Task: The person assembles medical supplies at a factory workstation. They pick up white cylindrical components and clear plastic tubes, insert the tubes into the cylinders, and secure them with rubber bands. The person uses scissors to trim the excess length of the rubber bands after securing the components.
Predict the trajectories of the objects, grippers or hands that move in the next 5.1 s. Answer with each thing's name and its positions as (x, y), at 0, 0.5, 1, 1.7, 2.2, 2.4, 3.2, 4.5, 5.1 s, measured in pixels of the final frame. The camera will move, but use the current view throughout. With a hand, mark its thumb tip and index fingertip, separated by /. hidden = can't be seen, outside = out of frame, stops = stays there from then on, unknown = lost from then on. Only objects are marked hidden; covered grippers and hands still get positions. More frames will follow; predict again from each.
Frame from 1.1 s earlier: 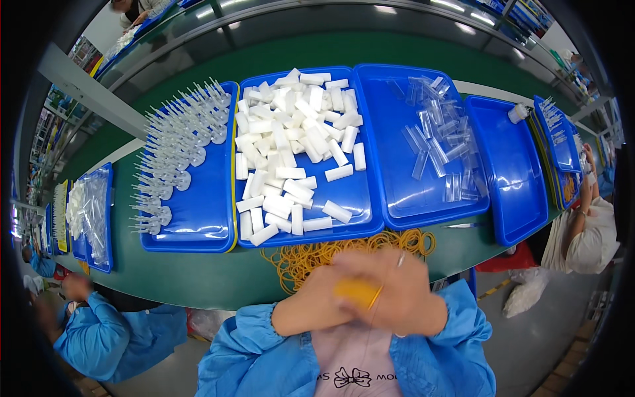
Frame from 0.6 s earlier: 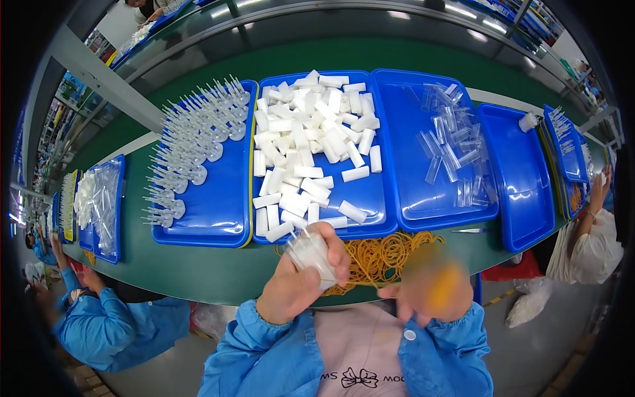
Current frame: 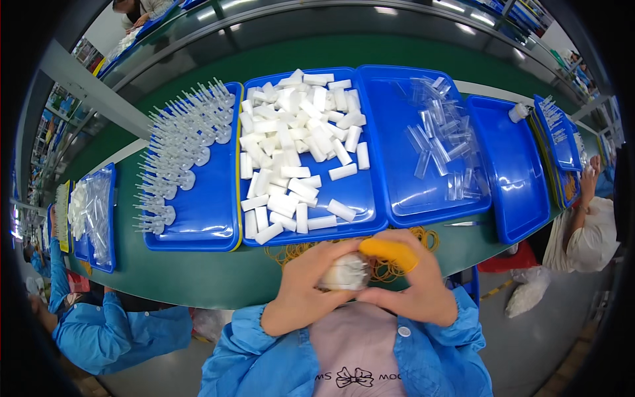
white cylindrical assembly with rubber band: (344, 273) (311, 247) (320, 257) (343, 272) (349, 271) (345, 266) (340, 261) (343, 275) (342, 286)
metal tweezers: (463, 224) (463, 228) (476, 240) (423, 250) (416, 262) (433, 241) (418, 242) (402, 222) (413, 227)
left hand: (356, 289)/(349, 230) (299, 248)/(321, 211) (351, 286)/(332, 221) (369, 289)/(358, 241) (368, 283)/(362, 241) (369, 284)/(360, 241) (368, 283)/(361, 239) (348, 281)/(359, 247) (330, 282)/(366, 262)
right hand: (365, 284)/(366, 249) (469, 232)/(475, 226) (477, 240)/(480, 227) (398, 261)/(386, 253) (388, 268)/(384, 261) (422, 246)/(406, 243) (392, 249)/(383, 247) (397, 223)/(380, 228) (397, 234)/(379, 240)

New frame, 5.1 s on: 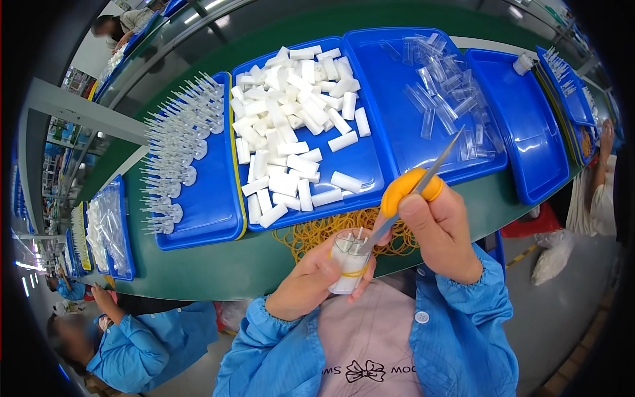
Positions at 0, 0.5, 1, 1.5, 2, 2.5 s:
white cylindrical assembly with rubber band: (348, 264) (348, 267) (347, 266) (337, 251) (359, 248) (372, 260)
metal tweezers: (417, 190) (419, 189) (408, 181) (484, 183) (469, 185) (469, 185)
left hand: (331, 261)/(375, 236) (322, 245)/(378, 243) (322, 243)/(380, 242) (306, 227)/(366, 224) (330, 234)/(372, 219) (353, 252)/(383, 225)
right hand: (400, 200)/(382, 209) (408, 200)/(385, 203) (402, 187)/(384, 202) (469, 182)/(460, 169) (461, 216)/(467, 176) (377, 288)/(373, 232)

